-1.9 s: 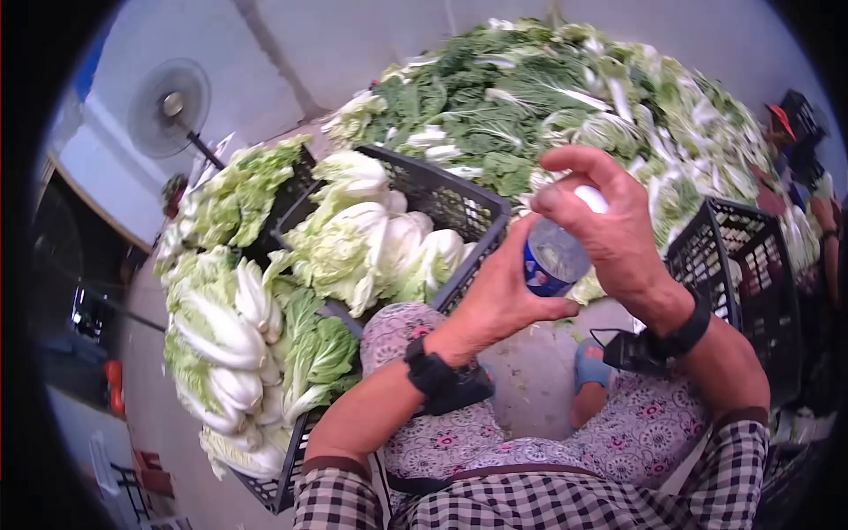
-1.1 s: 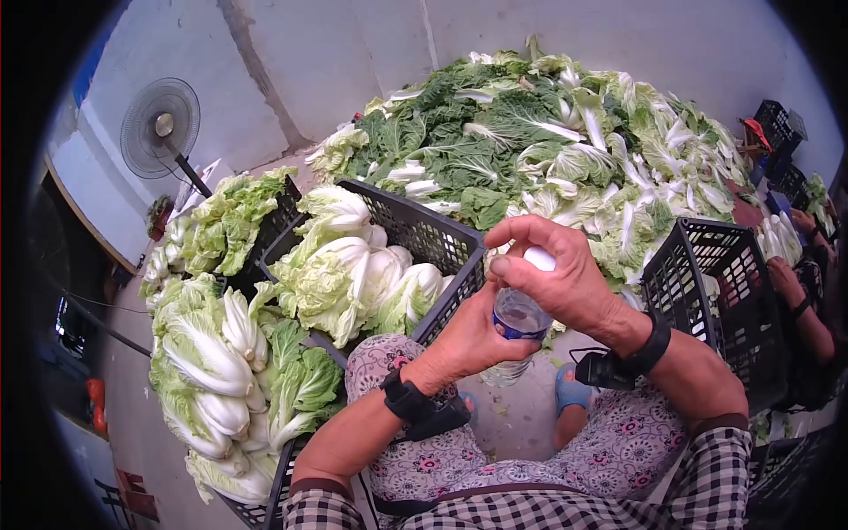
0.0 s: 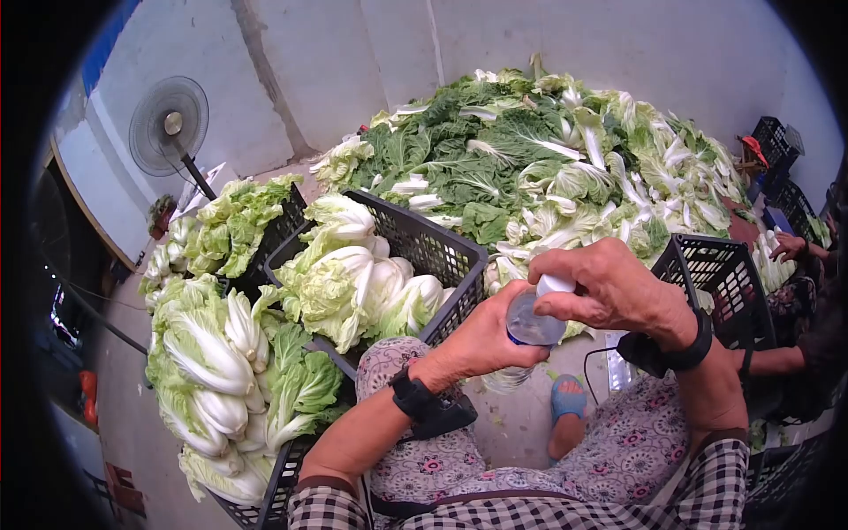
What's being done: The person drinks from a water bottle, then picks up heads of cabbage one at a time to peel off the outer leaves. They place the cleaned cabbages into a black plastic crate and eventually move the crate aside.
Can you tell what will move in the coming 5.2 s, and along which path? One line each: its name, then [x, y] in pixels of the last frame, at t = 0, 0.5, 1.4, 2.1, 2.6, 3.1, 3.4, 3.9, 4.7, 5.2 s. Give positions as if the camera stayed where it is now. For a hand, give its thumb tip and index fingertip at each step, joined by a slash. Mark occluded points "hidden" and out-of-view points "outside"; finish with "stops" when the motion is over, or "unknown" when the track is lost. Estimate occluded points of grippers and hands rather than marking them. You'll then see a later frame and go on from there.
clear plastic water bottle with blue label: [533, 322] [542, 321] [598, 137] [531, 71] [508, 58] [493, 74] [488, 77] [488, 76] [483, 87] [497, 81]
left hand: [546, 354]/[545, 299] [555, 355]/[556, 290] [418, 227]/[414, 208] [447, 217]/[438, 219] [446, 217]/[438, 216] [442, 201]/[436, 199] stops
right hand: [541, 311]/[543, 278] [556, 315]/[557, 280] [629, 113]/[635, 118] [557, 65]/[561, 68] [522, 52]/[528, 53] [496, 70]/[503, 67] [491, 79]/[496, 72] [492, 80]/[497, 75] [485, 95]/[487, 83] [505, 79]/[508, 81]

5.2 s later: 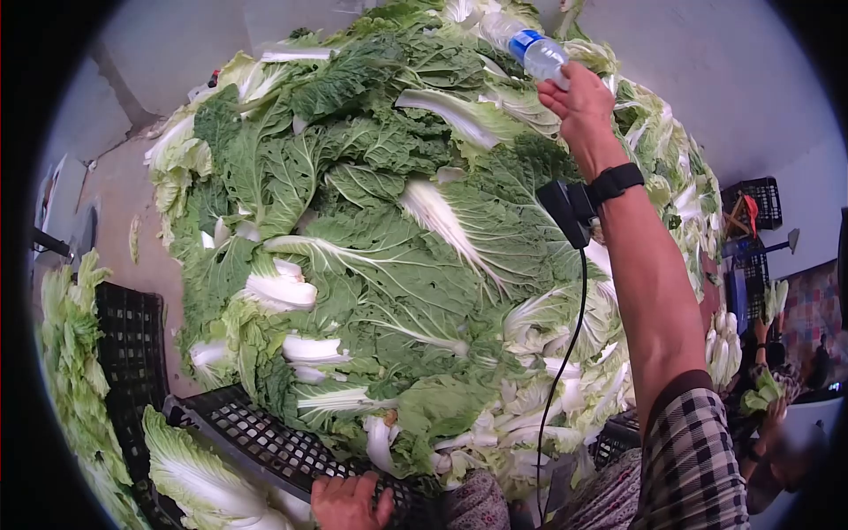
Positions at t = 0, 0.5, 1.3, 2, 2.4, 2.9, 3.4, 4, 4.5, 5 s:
clear plastic water bottle with blue label: [527, 46] [457, 42] [444, 54] [463, 71] stops
left hand: [386, 491]/[372, 482] [382, 493]/[368, 484] [386, 492]/[372, 482] [397, 493]/[383, 483] [391, 509]/[378, 505] outside outside outside unknown
right hand: [564, 65]/[560, 64] [477, 54]/[494, 42] [484, 79]/[480, 75] [677, 425]/[668, 408] [608, 492]/[595, 477] outside unknown

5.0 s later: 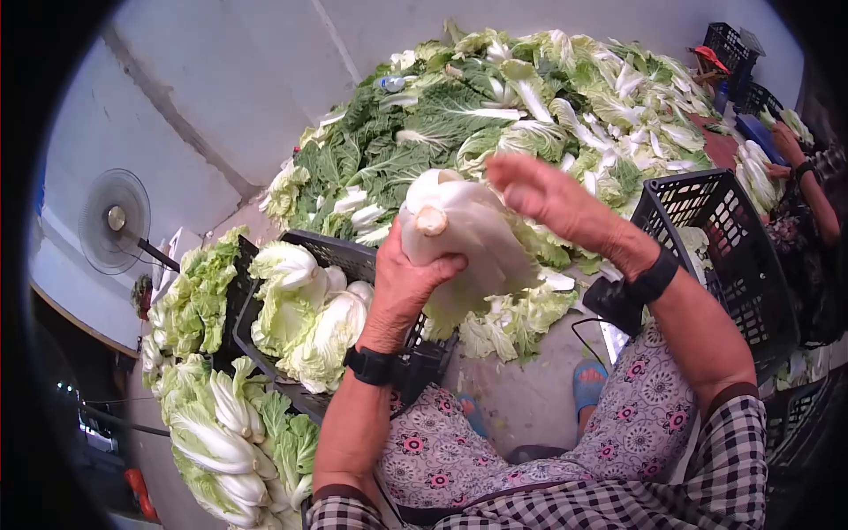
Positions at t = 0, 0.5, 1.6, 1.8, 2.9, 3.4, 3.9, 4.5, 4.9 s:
pale napa cabbage: [461, 245] [464, 255] [426, 241] [446, 225] [717, 243] [713, 229] hidden hidden hidden
napa cabbage with yellow-green frills: [284, 266] [284, 266] [284, 266] [284, 266] [284, 266] [281, 264] [269, 281] [424, 243] [441, 239]
left hand: [464, 258]/[435, 213] [418, 232]/[423, 212] [378, 223]/[398, 200] [368, 220]/[397, 195] [264, 279]/[261, 271] [305, 290]/[301, 251] [261, 263]/[233, 255] [291, 220]/[315, 144] [410, 243]/[411, 210]
right hand: [503, 194]/[493, 162] [524, 152]/[504, 148] [434, 264]/[440, 202] [454, 243]/[454, 175] [734, 231]/[729, 227] [727, 243]/[735, 216] [705, 241]/[702, 229] [472, 249]/[451, 106] [412, 238]/[433, 163]

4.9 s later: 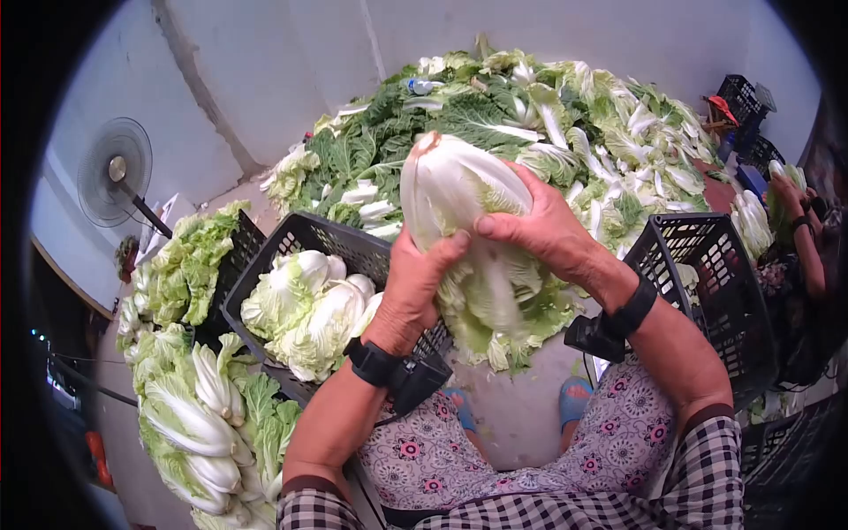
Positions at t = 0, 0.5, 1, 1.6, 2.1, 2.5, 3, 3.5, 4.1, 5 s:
napa cabbage with yellow-green frills: [477, 238] [459, 228] [689, 152] [730, 300] hidden hidden hidden hidden hidden hidden
napa cabbage with dark green tips: [371, 335] [371, 335] [371, 335] [371, 335] [381, 333] [365, 328] [323, 233] [489, 240] [529, 224] [766, 259]
left hand: [465, 234]/[456, 206] [431, 215]/[447, 198] [372, 203]/[388, 200] [289, 281]/[282, 275] [394, 328]/[375, 297] [366, 324]/[343, 300] [298, 259]/[257, 184] [472, 241]/[423, 158] [528, 258]/[510, 218] [487, 238]/[484, 220]
right hand: [478, 228]/[487, 166] [466, 261]/[474, 209] [702, 167]/[692, 152] [739, 300]/[738, 294] [690, 327]/[687, 321] [709, 284]/[713, 268] [663, 247]/[676, 169] [590, 260]/[562, 140] [550, 202]/[512, 197] [783, 254]/[767, 244]

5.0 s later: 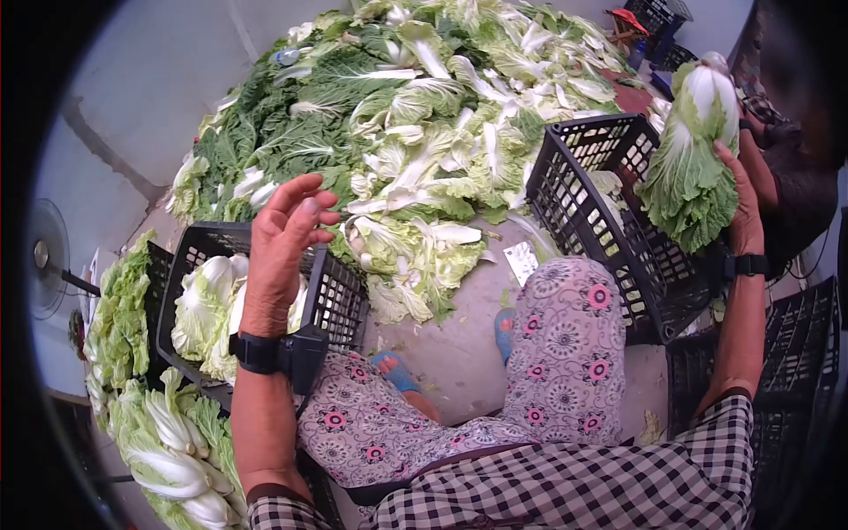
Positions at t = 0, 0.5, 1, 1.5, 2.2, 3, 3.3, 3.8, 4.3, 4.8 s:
napa cabbage with dark green tips: [694, 152] [653, 231] hidden hidden hidden hidden hidden hidden hidden hidden
large white napa cabbage: [205, 302] [205, 302] [205, 302] [196, 304] [163, 281] [344, 118] [337, 146] [412, 157] [335, 145] [396, 120]
loose pale cabbage leaf: hidden hidden hidden hidden hidden [332, 218] [334, 210] [364, 272] [390, 340] [390, 340]
left hand: [315, 199]/[320, 179] [199, 256]/[200, 242] [224, 305]/[212, 296] [223, 281]/[199, 255] [152, 284]/[120, 273] [292, 230]/[266, 168] [264, 208]/[239, 159] [316, 238]/[317, 213] [314, 193]/[309, 147] [294, 184]/[289, 139]
right hand: [717, 145]/[694, 136] [652, 234]/[651, 214] [619, 145]/[611, 120] [400, 166]/[389, 149] [436, 131]/[428, 102] [380, 148]/[388, 57] [368, 171]/[366, 91] [442, 165]/[433, 107] [358, 184]/[374, 61] [435, 136]/[428, 81]

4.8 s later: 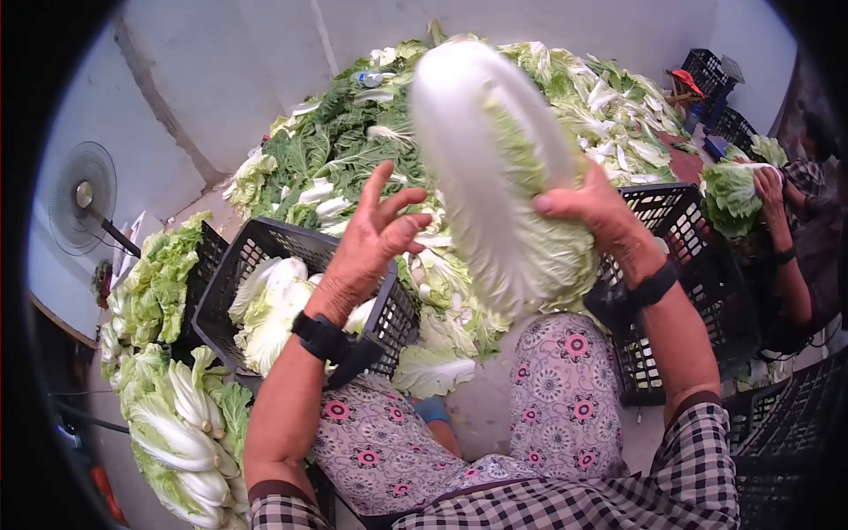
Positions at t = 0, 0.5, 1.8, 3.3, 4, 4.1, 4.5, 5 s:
large white napa cabbage: [501, 179] [698, 236] hidden hidden hidden hidden hidden hidden
plump white napa cabbage: [276, 325] [276, 325] [276, 325] [293, 325] [301, 317] [300, 322] [263, 314] [342, 163]
left hand: [413, 220]/[392, 170] [330, 202]/[342, 194] [273, 297]/[273, 286] [305, 332]/[287, 311] [327, 309]/[306, 282] [326, 314]/[306, 285] [260, 290]/[240, 269] [386, 154]/[321, 98]
right hand: [538, 204]/[529, 147] [711, 229]/[711, 214] [660, 295]/[656, 291] [627, 220]/[626, 210] [609, 235]/[611, 227] [607, 235]/[610, 226] [590, 228]/[589, 214] [383, 189]/[405, 69]

